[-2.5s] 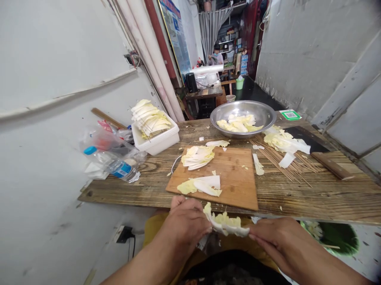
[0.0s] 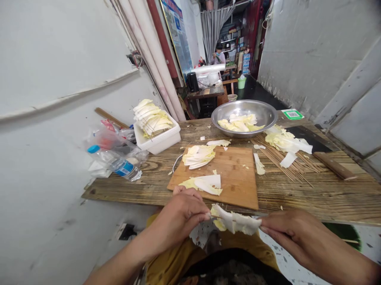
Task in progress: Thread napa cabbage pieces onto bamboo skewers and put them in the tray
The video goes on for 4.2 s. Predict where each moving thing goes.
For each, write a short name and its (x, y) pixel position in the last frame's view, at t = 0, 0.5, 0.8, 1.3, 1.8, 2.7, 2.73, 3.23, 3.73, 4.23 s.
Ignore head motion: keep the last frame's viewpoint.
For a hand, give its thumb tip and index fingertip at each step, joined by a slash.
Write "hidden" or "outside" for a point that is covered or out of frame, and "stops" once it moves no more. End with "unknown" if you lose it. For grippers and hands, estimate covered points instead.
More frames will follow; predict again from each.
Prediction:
napa cabbage skewer: (235, 220) (235, 221) (235, 221) (236, 219) (236, 218) (236, 220) (237, 220) (236, 223) (232, 225) (225, 211)
left hand: (213, 214)/(210, 227) (205, 210)/(206, 218) (204, 210)/(208, 214) (206, 216)/(210, 214) (207, 212)/(211, 215) (211, 215)/(214, 220) (212, 215)/(214, 221) (214, 216)/(215, 223) (218, 221)/(217, 224) (211, 199)/(211, 193)

